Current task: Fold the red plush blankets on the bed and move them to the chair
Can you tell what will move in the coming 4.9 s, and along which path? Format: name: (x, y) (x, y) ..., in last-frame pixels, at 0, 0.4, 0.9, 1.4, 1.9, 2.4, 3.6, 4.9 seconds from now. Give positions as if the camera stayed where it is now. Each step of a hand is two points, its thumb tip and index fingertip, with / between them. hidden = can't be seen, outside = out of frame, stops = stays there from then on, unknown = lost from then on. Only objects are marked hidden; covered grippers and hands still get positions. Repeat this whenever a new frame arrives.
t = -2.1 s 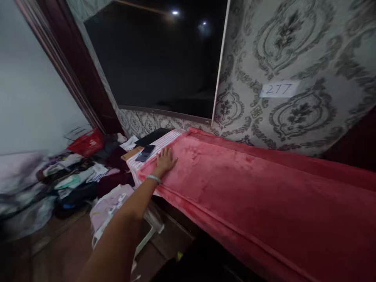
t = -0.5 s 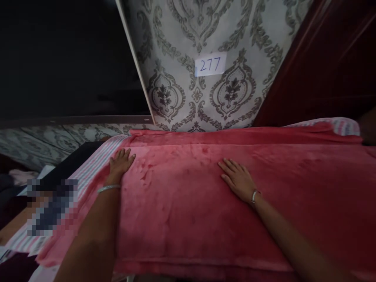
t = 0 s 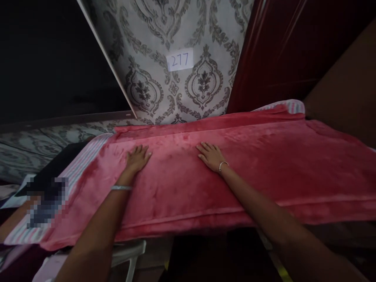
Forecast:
left hand: (147, 151)/(145, 145) (150, 152)/(147, 147) (217, 203)/(219, 183) (222, 200)/(221, 193) (236, 201)/(235, 202) (262, 194)/(264, 193) (290, 170)/(290, 156) (204, 170)/(202, 157)
right hand: (198, 154)/(196, 146) (197, 179)/(191, 166) (249, 188)/(237, 175) (269, 195)/(256, 186) (293, 192)/(277, 185) (321, 185)/(306, 176) (341, 157)/(348, 147) (314, 152)/(320, 145)

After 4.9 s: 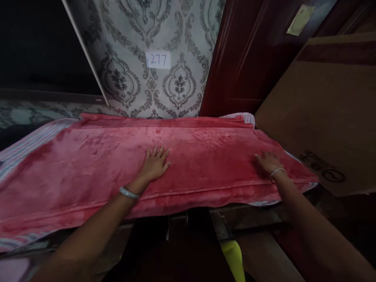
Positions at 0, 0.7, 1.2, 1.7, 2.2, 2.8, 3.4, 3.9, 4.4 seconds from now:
left hand: (168, 163)/(168, 152) (169, 166)/(166, 154) (110, 180)/(104, 170) (94, 188)/(81, 178) (105, 196)/(106, 183) (111, 209)/(124, 194) (145, 199)/(152, 179) (174, 194)/(181, 176) (192, 192)/(198, 175)
right hand: (252, 153)/(257, 150) (189, 155)/(188, 147) (188, 155)/(188, 148) (188, 156)/(188, 148) (188, 155)/(189, 148) (188, 154)/(189, 148) (188, 154)/(188, 146) stops

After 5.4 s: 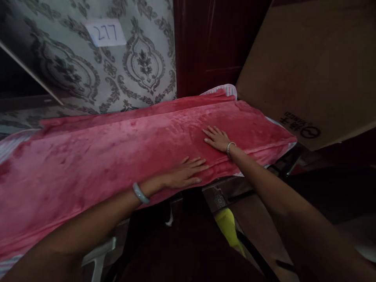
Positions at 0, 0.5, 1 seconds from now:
left hand: (201, 182)/(209, 168) (227, 173)/(234, 163) (239, 157)/(243, 144)
right hand: (203, 138)/(201, 130) (226, 133)/(225, 126) (258, 117)/(242, 118)

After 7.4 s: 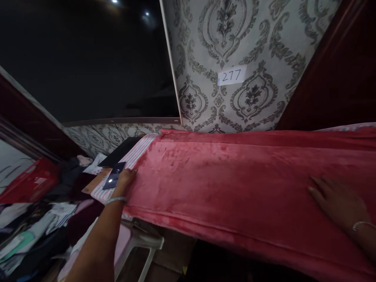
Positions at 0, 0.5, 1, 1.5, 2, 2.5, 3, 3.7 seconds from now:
left hand: (136, 163)/(131, 169) (147, 150)/(145, 156) unknown

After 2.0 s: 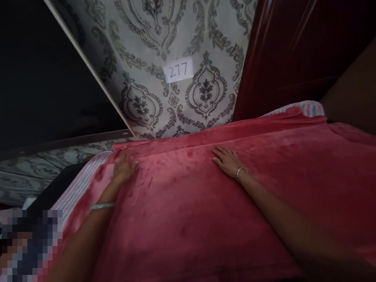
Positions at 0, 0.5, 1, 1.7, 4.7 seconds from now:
red plush blanket: (235, 192) (235, 192) (235, 192) (235, 192) (278, 215)
left hand: (134, 161)/(128, 154) (149, 166)/(144, 158) (188, 172)/(182, 160) (195, 181)/(190, 170) (71, 230)/(68, 230)
right hand: (213, 158)/(211, 151) (212, 157)/(211, 149) (206, 173)/(204, 159) (208, 184)/(206, 171) (210, 205)/(207, 186)

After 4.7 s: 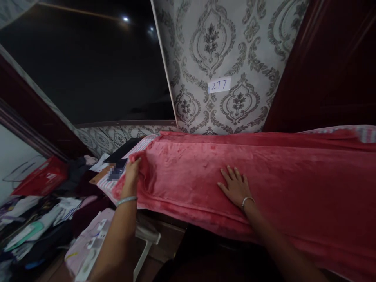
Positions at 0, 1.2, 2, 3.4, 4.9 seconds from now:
red plush blanket: (261, 182) (265, 182) (269, 183) (271, 184) (266, 186)
left hand: (143, 159)/(142, 158) (206, 195)/(216, 186) (216, 209)/(230, 194) (195, 139)/(192, 137) (225, 140)/(223, 143)
right hand: (219, 182)/(221, 170) (212, 147)/(211, 146) (223, 146)/(227, 140) (227, 151)/(229, 155) (228, 150)/(230, 142)

